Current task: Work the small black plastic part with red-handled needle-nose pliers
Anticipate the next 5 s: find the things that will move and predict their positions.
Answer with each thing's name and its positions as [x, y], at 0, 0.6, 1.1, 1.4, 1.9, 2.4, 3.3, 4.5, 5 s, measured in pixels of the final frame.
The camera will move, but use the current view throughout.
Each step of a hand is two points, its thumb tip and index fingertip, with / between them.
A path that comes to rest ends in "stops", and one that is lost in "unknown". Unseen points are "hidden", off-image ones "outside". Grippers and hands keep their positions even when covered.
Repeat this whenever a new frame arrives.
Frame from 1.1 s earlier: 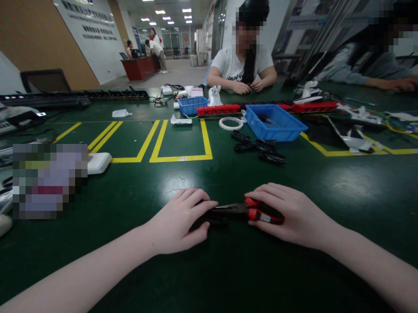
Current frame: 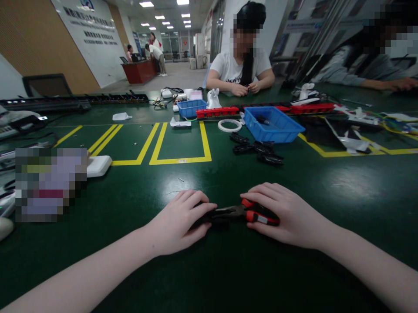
right hand: [250, 220]/[241, 198] [250, 220]/[240, 198] [250, 221]/[241, 201] [249, 220]/[240, 201] [251, 219]/[241, 196] [251, 217]/[243, 195] [249, 218]/[241, 196] [254, 210]/[243, 195] [255, 208]/[248, 189]

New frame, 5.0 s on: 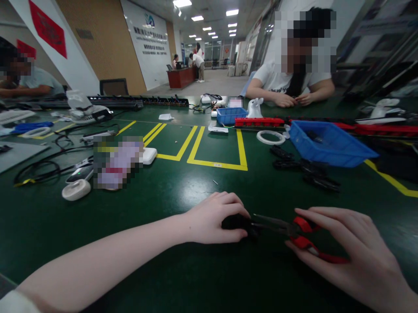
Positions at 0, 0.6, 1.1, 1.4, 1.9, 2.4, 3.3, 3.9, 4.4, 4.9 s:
red-handled needle-nose pliers: [298, 233] [315, 251] [306, 254] [294, 251] [285, 229] [251, 199] [252, 194] [250, 194] [251, 196] [247, 198]
small black plastic part: [240, 225] [241, 226] [242, 230] [239, 230] [236, 222] [217, 213] [219, 213] [219, 214] [220, 217] [219, 217]
left hand: [245, 236]/[250, 221] [237, 228]/[253, 223] [251, 249]/[255, 225] [243, 243]/[257, 229] [238, 231]/[249, 220] [224, 224]/[230, 212] [229, 228]/[236, 191] [229, 229]/[227, 208] [230, 241]/[225, 213] [231, 238]/[225, 212]
right hand: [302, 235]/[297, 211] [303, 249]/[293, 228] [301, 249]/[289, 234] [291, 252]/[281, 240] [284, 263]/[269, 215] [250, 186]/[245, 192] [254, 182]/[249, 186] [252, 183]/[248, 187] [251, 186]/[248, 191] [242, 192]/[248, 194]

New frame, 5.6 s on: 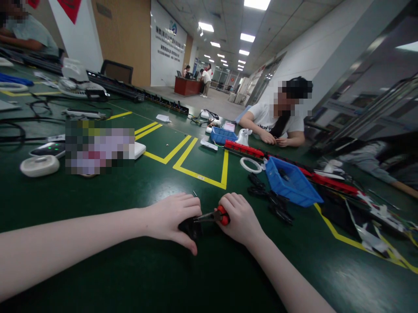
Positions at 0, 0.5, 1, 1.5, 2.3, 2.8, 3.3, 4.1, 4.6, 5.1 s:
left hand: [199, 256]/[195, 222] [199, 256]/[195, 224] [198, 255]/[192, 227] [198, 255]/[191, 229] [199, 247]/[193, 227] [199, 246]/[195, 226] [197, 248]/[192, 227] [197, 250]/[194, 228] [196, 246]/[204, 223] [197, 236]/[202, 221]

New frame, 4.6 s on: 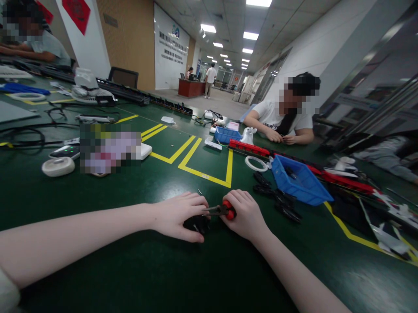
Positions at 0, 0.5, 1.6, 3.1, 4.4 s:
small black plastic part: [197, 223] [196, 219] [198, 212] [198, 217] [199, 216]
left hand: [201, 241]/[208, 220] [202, 232]/[207, 218] [201, 223]/[205, 209] [203, 233]/[201, 215] [207, 229]/[198, 215]

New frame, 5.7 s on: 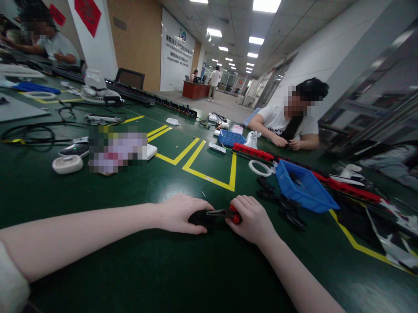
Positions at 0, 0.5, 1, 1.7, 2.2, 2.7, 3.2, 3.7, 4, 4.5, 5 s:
left hand: [204, 231]/[214, 214] [206, 233]/[212, 217] [207, 233]/[213, 217] [206, 234]/[213, 218] [207, 233]/[213, 218] [206, 234]/[212, 219] [206, 234]/[210, 218] [206, 234]/[209, 218] [206, 234]/[209, 217] [206, 234]/[208, 219] [206, 234]/[206, 220]

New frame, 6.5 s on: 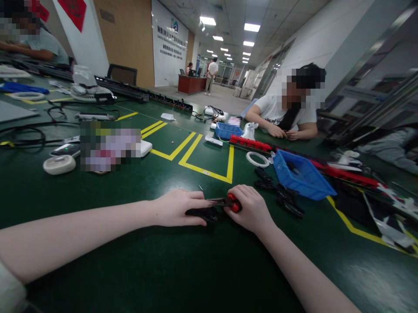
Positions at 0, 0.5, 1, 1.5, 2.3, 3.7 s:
right hand: [228, 203]/[228, 198] [227, 204]/[227, 197] [228, 204]/[229, 201] [228, 205]/[229, 202] [227, 202]/[228, 200] [231, 201]/[235, 189]

